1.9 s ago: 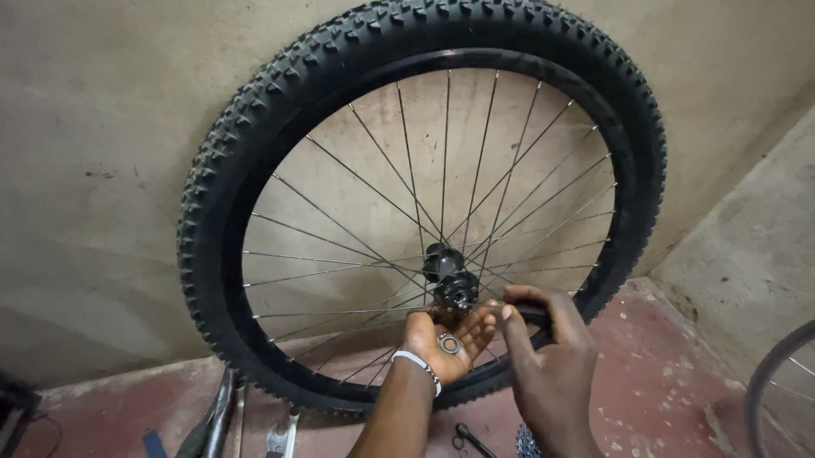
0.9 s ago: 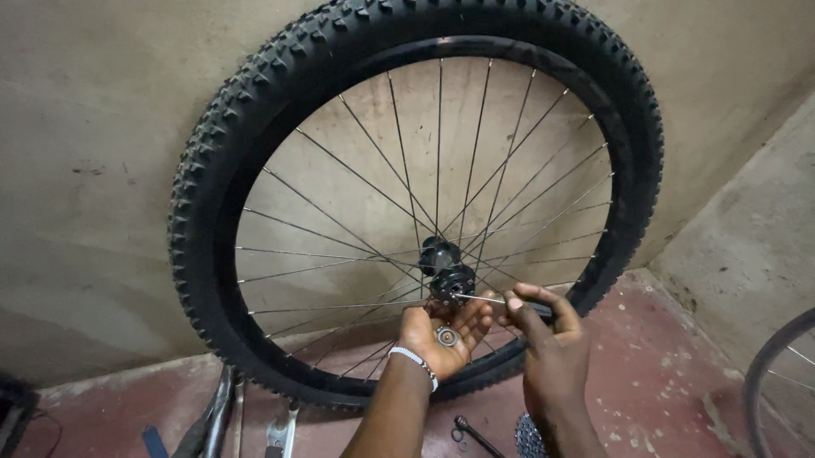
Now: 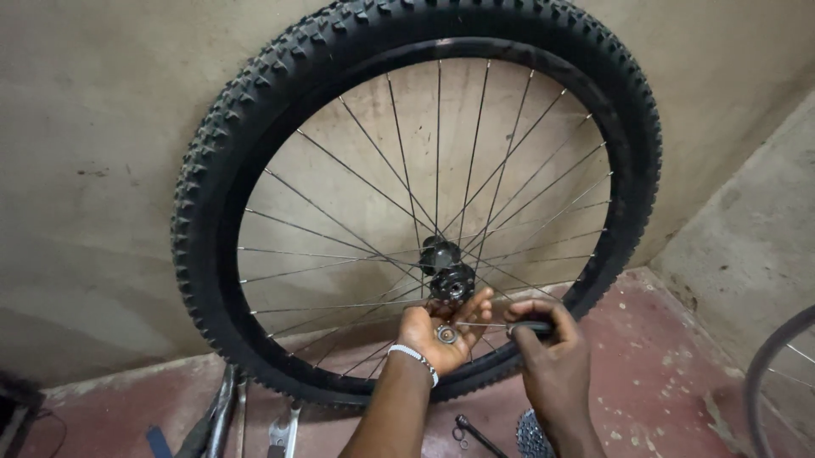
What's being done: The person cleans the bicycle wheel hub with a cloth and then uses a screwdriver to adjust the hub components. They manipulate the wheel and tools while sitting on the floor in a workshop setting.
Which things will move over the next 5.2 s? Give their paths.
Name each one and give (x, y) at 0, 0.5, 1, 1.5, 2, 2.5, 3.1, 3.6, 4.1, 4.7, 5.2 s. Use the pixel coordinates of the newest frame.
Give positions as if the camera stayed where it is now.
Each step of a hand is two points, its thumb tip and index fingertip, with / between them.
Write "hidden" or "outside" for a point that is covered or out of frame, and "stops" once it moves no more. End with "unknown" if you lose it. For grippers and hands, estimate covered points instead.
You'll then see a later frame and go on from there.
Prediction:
black-handled screwdriver: (512, 327) (511, 303) (503, 321) (519, 322) (521, 314) (509, 318) (506, 316) (507, 317) (518, 316) (508, 305) (519, 314)
right hand: (520, 333)/(514, 312) (523, 305)/(524, 292) (519, 321)/(515, 305) (528, 324)/(528, 314) (533, 317)/(530, 309) (525, 321)/(516, 315) (522, 323)/(514, 312) (523, 326)/(516, 313) (532, 325)/(529, 313) (521, 310)/(517, 299) (520, 317)/(521, 306)

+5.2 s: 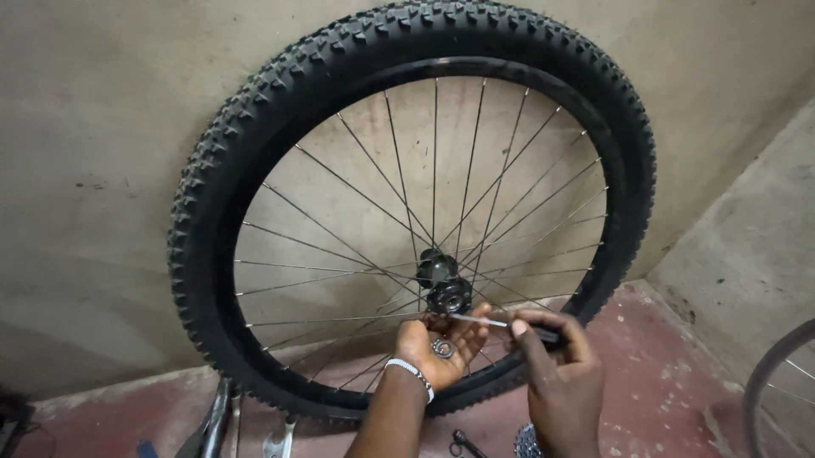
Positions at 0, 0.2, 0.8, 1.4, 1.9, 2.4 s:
black-handled screwdriver: (516, 328) (524, 325) (500, 302) (523, 328) (523, 330) (538, 409)
metal bearing ring with balls: (442, 347) (442, 350) (442, 350) (445, 349) (443, 353) (433, 369)
left hand: (439, 320)/(459, 309) (441, 321)/(472, 312) (440, 321)/(466, 313) (444, 322)/(464, 312) (439, 322)/(470, 313) (402, 322)/(450, 320)
right hand: (518, 332)/(518, 320) (508, 322)/(514, 307) (491, 303)/(496, 293) (533, 327)/(536, 319) (529, 332)/(535, 322) (543, 394)/(541, 393)

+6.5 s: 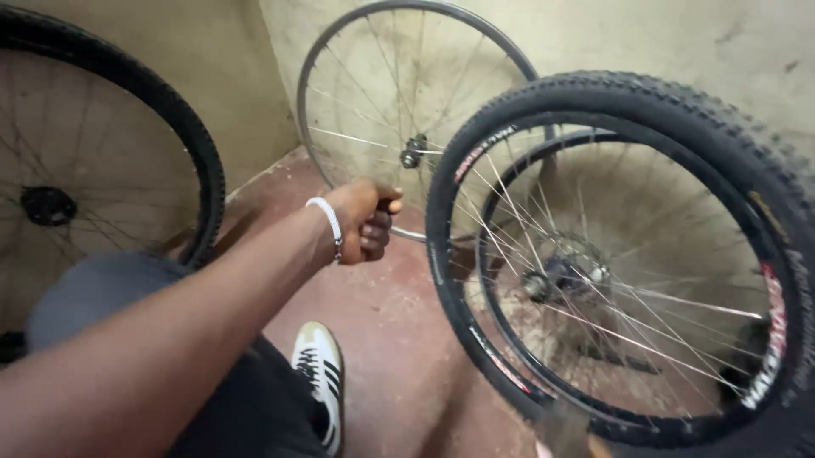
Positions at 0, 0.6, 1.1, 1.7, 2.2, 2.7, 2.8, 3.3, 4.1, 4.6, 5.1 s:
black bicycle wheel with knobby tire: (57, 178) (57, 178) (57, 178) (57, 178) (57, 178) (57, 178) (57, 178) (57, 178) (57, 178) (57, 178) outside
metal bearing ring with balls: hidden hidden hidden hidden hidden (333, 255) (333, 256) (327, 247) (296, 249) (274, 251) (274, 251)
black and beige cloth: (563, 430) (345, 183) (338, 225) (333, 251) stops
left hand: (396, 195)/(389, 209) (252, 174)/(250, 194) (297, 293)/(304, 298) (319, 257)/(315, 269) (320, 272)/(321, 267) (333, 253)/(343, 256) (327, 254)/(343, 257) (314, 243)/(341, 246) (300, 242)/(317, 237) (147, 292)/(154, 294) outside
right hand: (547, 435)/(549, 408) (377, 196)/(375, 188) unknown

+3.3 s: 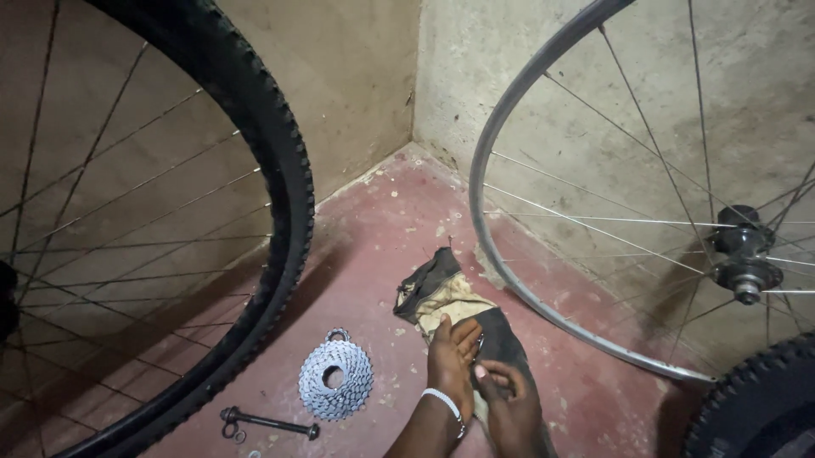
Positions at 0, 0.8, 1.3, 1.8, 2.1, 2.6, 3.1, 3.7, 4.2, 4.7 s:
black bicycle wheel with knobby tire: (76, 248) (76, 248) (76, 248) (92, 227) (89, 215) (21, 266) (83, 288) outside outside outside
black-handled screwdriver: hidden hidden hidden hidden (227, 90) outside hidden hidden hidden hidden
metal bearing ring with balls: (476, 346) (444, 372) (417, 394) stops
left hand: (441, 319)/(476, 321) (435, 334)/(458, 321) (154, 394)/(166, 401) unknown
right hand: (480, 377)/(484, 368) (520, 377)/(520, 379) (488, 304)/(480, 321) (140, 90)/(165, 106) (173, 81)/(229, 82) outside unknown

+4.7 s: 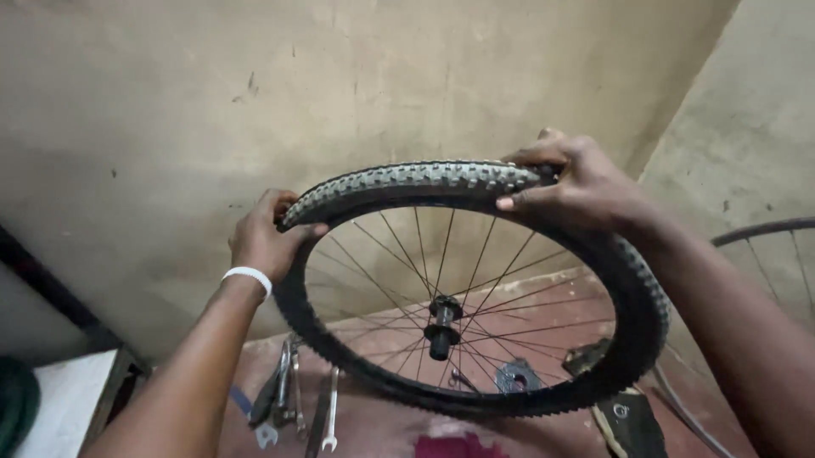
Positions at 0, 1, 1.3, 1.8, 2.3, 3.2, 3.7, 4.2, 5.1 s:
black bicycle wheel with knobby tire: (469, 293) (408, 242) (413, 232) stops
black-handled screwdriver: (545, 169) (517, 225) (499, 275) (472, 284) (463, 279) (460, 279) (456, 279) (453, 289) (450, 279)
left hand: (324, 233)/(297, 205) (323, 208)/(302, 187) (401, 257)/(412, 282) (423, 261)/(450, 277) (435, 264)/(447, 271) (442, 274)/(441, 280) (443, 273)/(442, 278) (441, 271)/(443, 280) (441, 269)/(450, 278)
right hand: (502, 210)/(498, 170) (531, 192)/(514, 213) (501, 246)/(491, 276) (466, 285)/(467, 283) (459, 279)/(460, 278) (455, 280)/(456, 281) (458, 279)/(458, 280) (454, 289)/(452, 289) (451, 284)/(451, 276)

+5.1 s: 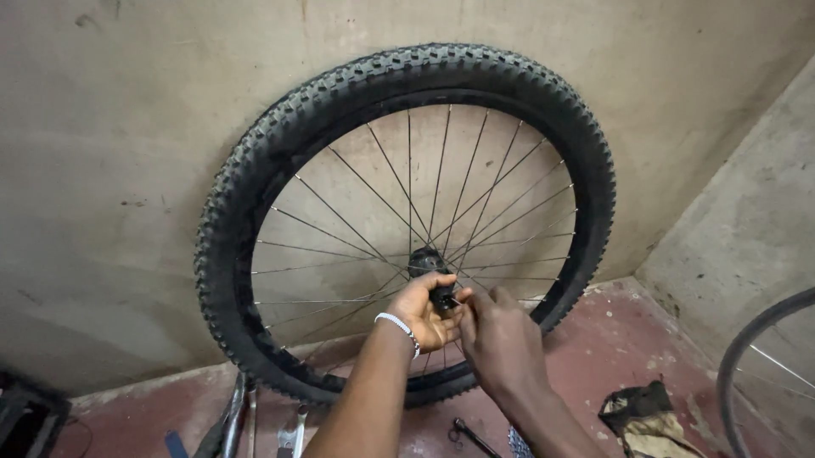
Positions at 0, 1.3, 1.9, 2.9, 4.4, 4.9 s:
black-handled screwdriver: (463, 305) (477, 307) (484, 322) (477, 317) (469, 316) (481, 310)
left hand: (449, 280)/(462, 291) (447, 277)/(460, 283) (435, 279)/(461, 273) (433, 282)/(464, 274) stops
right hand: (466, 314)/(466, 299) (473, 310)/(468, 309) (477, 326)/(473, 326) (480, 325)/(475, 328) (470, 320)/(465, 324) (484, 314)/(478, 311)

